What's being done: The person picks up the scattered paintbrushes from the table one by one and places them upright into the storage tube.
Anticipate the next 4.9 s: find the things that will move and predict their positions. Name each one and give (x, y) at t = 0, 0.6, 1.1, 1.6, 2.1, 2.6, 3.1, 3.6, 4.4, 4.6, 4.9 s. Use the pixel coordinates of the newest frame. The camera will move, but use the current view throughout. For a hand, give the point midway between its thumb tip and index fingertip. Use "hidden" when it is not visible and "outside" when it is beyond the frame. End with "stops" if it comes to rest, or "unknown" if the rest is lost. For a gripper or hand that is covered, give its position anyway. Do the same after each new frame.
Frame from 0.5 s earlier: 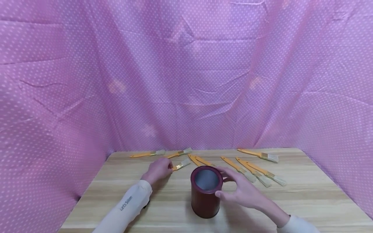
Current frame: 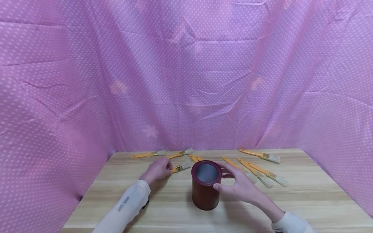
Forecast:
orange-handled paintbrush: (175, 170) (177, 154) (189, 143) (199, 145) (201, 155) (205, 170) stops
left hand: (168, 171) (171, 158) (183, 148) (195, 150) (197, 158) (191, 153) (178, 149) (174, 151) (174, 156) stops

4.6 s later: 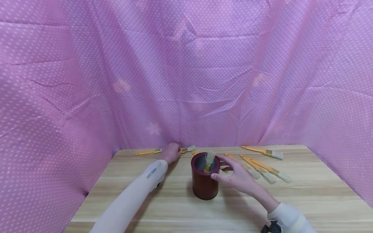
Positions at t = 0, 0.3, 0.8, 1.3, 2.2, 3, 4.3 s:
orange-handled paintbrush: (182, 151) (182, 151) (181, 147) (182, 137) (190, 141) (200, 144) (204, 165)
left hand: (177, 153) (177, 153) (177, 149) (178, 141) (187, 144) (197, 148) (188, 146)

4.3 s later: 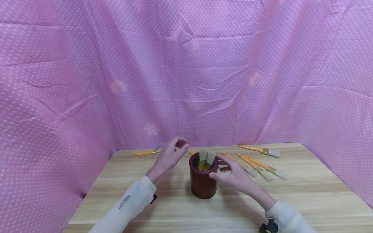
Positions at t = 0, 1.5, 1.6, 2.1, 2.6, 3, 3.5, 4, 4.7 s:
orange-handled paintbrush: (149, 152) (151, 151) (151, 151) (152, 151) (153, 150) (158, 146) (167, 136) (187, 139) (194, 139)
left hand: (185, 144) (148, 151) (148, 151) (149, 151) (150, 151) (156, 148) (164, 140) (183, 142) (192, 142)

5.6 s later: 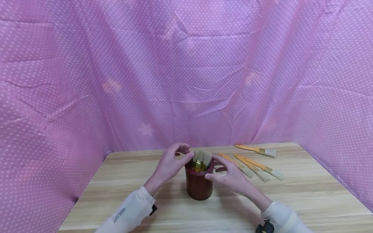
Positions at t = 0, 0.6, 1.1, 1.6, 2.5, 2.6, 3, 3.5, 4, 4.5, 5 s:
dark red storage tube: (199, 177) (199, 178) (196, 176) (187, 170) stops
orange-handled paintbrush: (256, 150) (256, 150) (256, 150) (256, 150) (253, 151) (256, 152) (264, 159) (264, 158) (263, 155) (254, 146) (231, 138)
left hand: (189, 151) (193, 161) (190, 161) (182, 155) stops
right hand: (205, 165) (205, 166) (219, 163) (243, 153) (245, 155) (247, 157) (263, 158) (263, 159) (261, 156) (251, 147) (230, 142)

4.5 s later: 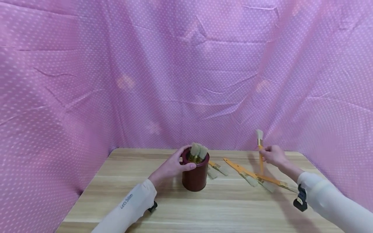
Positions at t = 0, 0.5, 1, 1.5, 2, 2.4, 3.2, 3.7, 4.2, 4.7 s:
orange-handled paintbrush: (261, 151) (241, 141) (217, 132) (196, 132) (192, 141) (190, 154) stops
orange-handled paintbrush: (277, 182) (277, 182) (277, 182) (277, 182) (277, 182) (277, 182) (277, 182) (277, 182) (270, 175) (258, 168)
right hand: (257, 152) (238, 144) (214, 135) (193, 136) (191, 143) (194, 140) (252, 152) (265, 174) (261, 174) (252, 167)

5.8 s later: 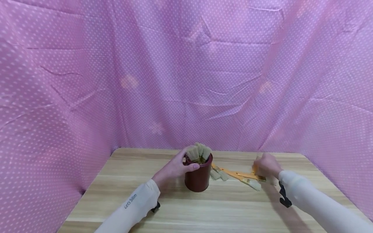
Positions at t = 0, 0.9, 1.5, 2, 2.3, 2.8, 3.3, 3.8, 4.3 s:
orange-handled paintbrush: (256, 167) (248, 150) (215, 139) (198, 158) stops
orange-handled paintbrush: (258, 177) (258, 177) (258, 177) (258, 177) (258, 177) (258, 177) (257, 179) (262, 172) (262, 166)
right hand: (256, 166) (245, 151) (213, 144) (200, 161) (203, 160) (231, 160) (253, 177) (257, 172) (258, 164)

